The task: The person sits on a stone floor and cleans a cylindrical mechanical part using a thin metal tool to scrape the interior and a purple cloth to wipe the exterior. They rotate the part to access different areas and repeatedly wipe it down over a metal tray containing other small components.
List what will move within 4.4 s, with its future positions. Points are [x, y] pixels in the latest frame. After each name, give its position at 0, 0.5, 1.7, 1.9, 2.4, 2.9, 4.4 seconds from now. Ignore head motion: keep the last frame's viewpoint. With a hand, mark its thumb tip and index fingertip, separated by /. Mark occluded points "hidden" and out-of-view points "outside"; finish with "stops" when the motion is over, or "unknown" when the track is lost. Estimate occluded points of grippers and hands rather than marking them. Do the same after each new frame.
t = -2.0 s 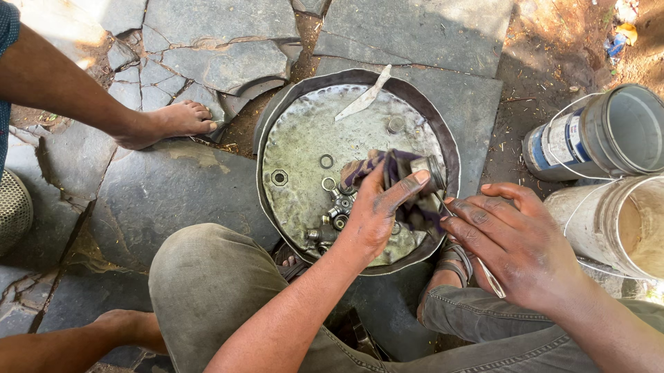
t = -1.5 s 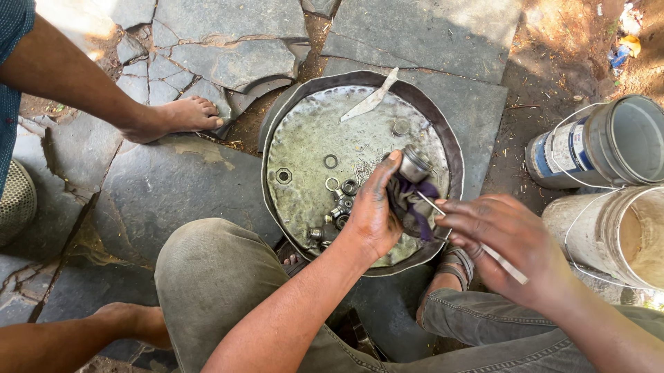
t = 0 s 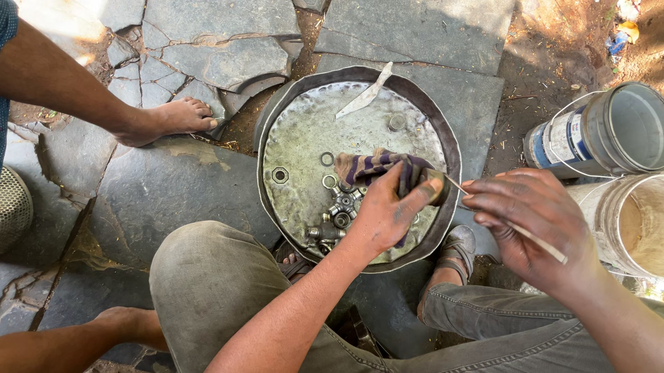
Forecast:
cylindrical metal part: [433, 186] [452, 201] [417, 168] [414, 168] [412, 169] [410, 168] [403, 172]
purple and grey striped cloth: [382, 169] [434, 178] [428, 203] [424, 204] [421, 213] [421, 212] [416, 217]
thin metal tool: [505, 219] [535, 171] [530, 178] [535, 185] [512, 190] [506, 198] [489, 211]
left hand: [435, 183]/[427, 183] [440, 217]/[447, 185] [394, 162]/[412, 162] [391, 161]/[411, 162] [387, 161]/[412, 160] [387, 160]/[413, 162] [379, 163]/[408, 163]
right hand: [475, 215]/[470, 199] [508, 177]/[492, 178] [508, 186]/[490, 181] [519, 187]/[504, 176] [492, 193]/[480, 175] [485, 197]/[474, 179] [469, 208]/[467, 190]

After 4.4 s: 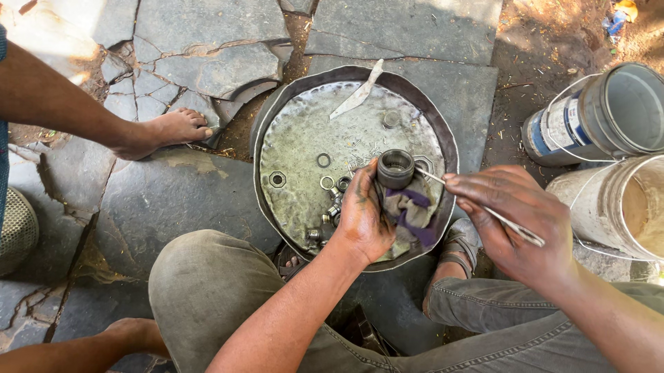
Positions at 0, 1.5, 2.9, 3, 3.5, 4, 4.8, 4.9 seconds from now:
cylindrical metal part: [395, 169] [393, 179] [406, 207] [412, 215] [428, 229] [427, 228] [411, 193] [412, 192]
purple and grey striped cloth: [411, 213] [402, 222] [403, 248] [404, 253] [402, 263] [400, 257] [408, 234] [408, 232]
thin metal tool: [479, 205] [477, 218] [510, 199] [514, 195] [522, 166] [518, 175] [519, 175] [522, 170]
left hand: [371, 162]/[400, 160] [371, 163]/[402, 164] [400, 180]/[419, 182] [411, 184]/[428, 195] [424, 196]/[441, 213] [425, 197]/[439, 208] [394, 168]/[418, 181] [393, 167]/[416, 178]
right hand: [459, 203]/[455, 185] [457, 213]/[448, 196] [494, 199]/[479, 192] [495, 197]/[476, 195] [479, 198]/[465, 188] [473, 202]/[463, 195] [475, 194]/[462, 184] [477, 191]/[465, 182]

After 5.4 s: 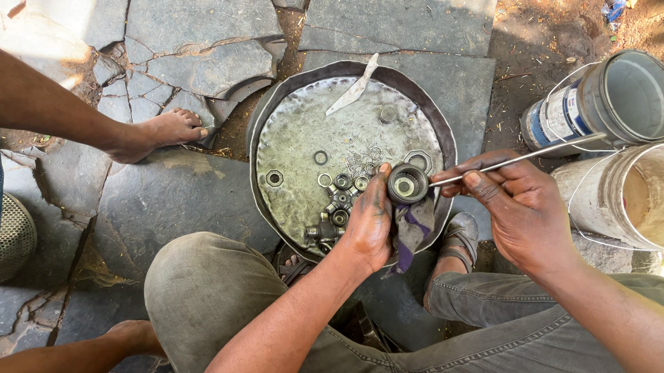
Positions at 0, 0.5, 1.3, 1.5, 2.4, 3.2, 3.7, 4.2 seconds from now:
cylindrical metal part: [407, 183] [401, 173] [348, 143] [336, 136] [393, 165] [363, 172] [405, 198] [404, 205]
purple and grey striped cloth: [412, 226] [415, 218] [390, 170] [376, 169] [405, 205] [389, 200] [419, 225] [403, 230]
thin metal tool: [517, 160] [472, 188] [443, 249] [471, 229] hidden hidden hidden hidden
left hand: [383, 167]/[411, 171] [376, 157]/[414, 160] [321, 146]/[359, 133] [306, 141]/[343, 129] [365, 156]/[395, 159] [338, 167]/[369, 164] [380, 188]/[404, 187] [392, 198]/[392, 190]
right hand: [468, 179]/[453, 173] [445, 193]/[434, 181] [420, 235]/[398, 216] [438, 231]/[424, 220] [426, 206]/[414, 166] [426, 218]/[420, 207] [450, 205]/[447, 187] [437, 228]/[433, 197]

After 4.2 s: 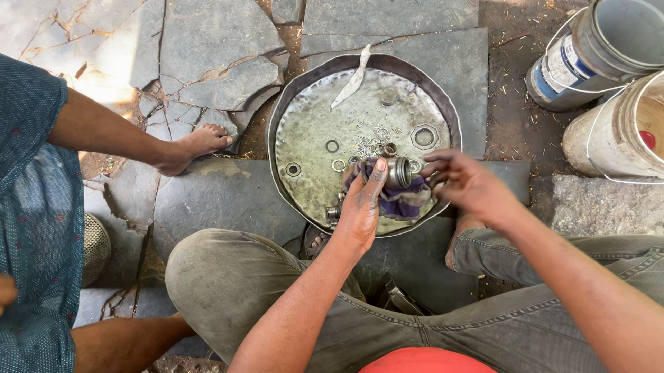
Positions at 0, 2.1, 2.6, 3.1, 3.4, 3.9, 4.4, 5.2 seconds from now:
cylindrical metal part: [397, 173] [404, 207] [403, 192] [408, 209] [421, 224] [420, 229] [423, 232] [419, 226]
purple and grey striped cloth: [400, 197] hidden [609, 146] [423, 197] [434, 231] [413, 182] stops
left hand: [379, 166]/[388, 161] [399, 186]/[414, 186] [403, 172]/[408, 175] [405, 185]/[406, 192] [417, 191]/[417, 210] [417, 195]/[430, 216] [418, 197]/[431, 223] [407, 199]/[420, 227]

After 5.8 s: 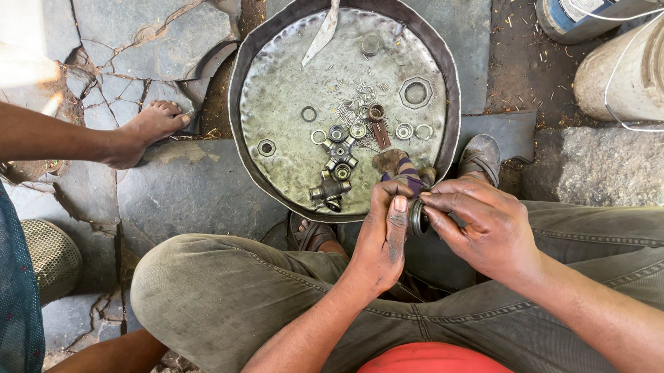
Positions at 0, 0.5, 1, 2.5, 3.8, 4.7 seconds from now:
cylindrical metal part: [416, 217] [420, 212] [420, 214] [423, 202] [391, 172] [380, 168]
purple and grey striped cloth: [405, 174] [411, 171] [408, 175] [412, 167] [429, 207] [400, 201]
left hand: [401, 201]/[408, 196] [423, 206]/[413, 179] [404, 189]/[424, 217] [430, 217]/[422, 182] [382, 179]/[393, 157] [363, 172]/[375, 158]
right hand: [428, 209]/[430, 196] [436, 205]/[437, 194] [440, 218]/[434, 200] [438, 198]/[442, 191] [455, 194]/[441, 202] [417, 236]/[421, 211]

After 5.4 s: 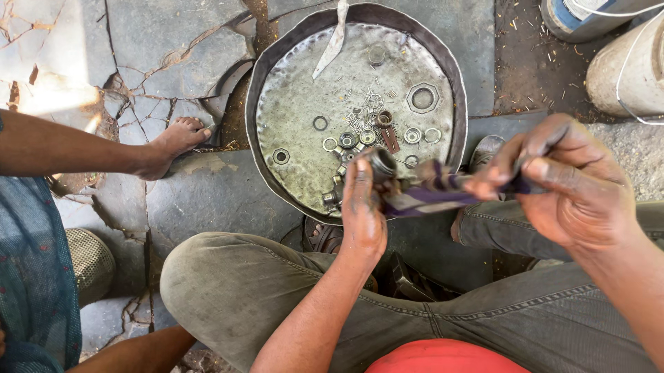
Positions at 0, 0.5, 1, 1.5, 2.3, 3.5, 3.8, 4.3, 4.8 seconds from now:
cylindrical metal part: [379, 165] [435, 209] [429, 212] [429, 214] [425, 218] [421, 205] [419, 222] stops
purple and grey striped cloth: [436, 191] [441, 198] [436, 224] [436, 228] [432, 234] [425, 226] [415, 210] [417, 202] [423, 208]
left hand: [362, 165]/[369, 153] [439, 209]/[438, 191] [423, 198]/[436, 191] [423, 197]/[442, 197] [418, 193]/[434, 193] [404, 185]/[420, 182] [415, 186]/[419, 200] [407, 192]/[412, 189] [408, 195]/[414, 191]
right hand: [523, 165]/[523, 167] [458, 209]/[452, 198] [449, 211]/[448, 201] [458, 216]/[446, 207] [444, 215]/[435, 201] [436, 200]/[439, 182] [428, 221]/[423, 203] [430, 215]/[433, 195] [438, 214]/[434, 201]

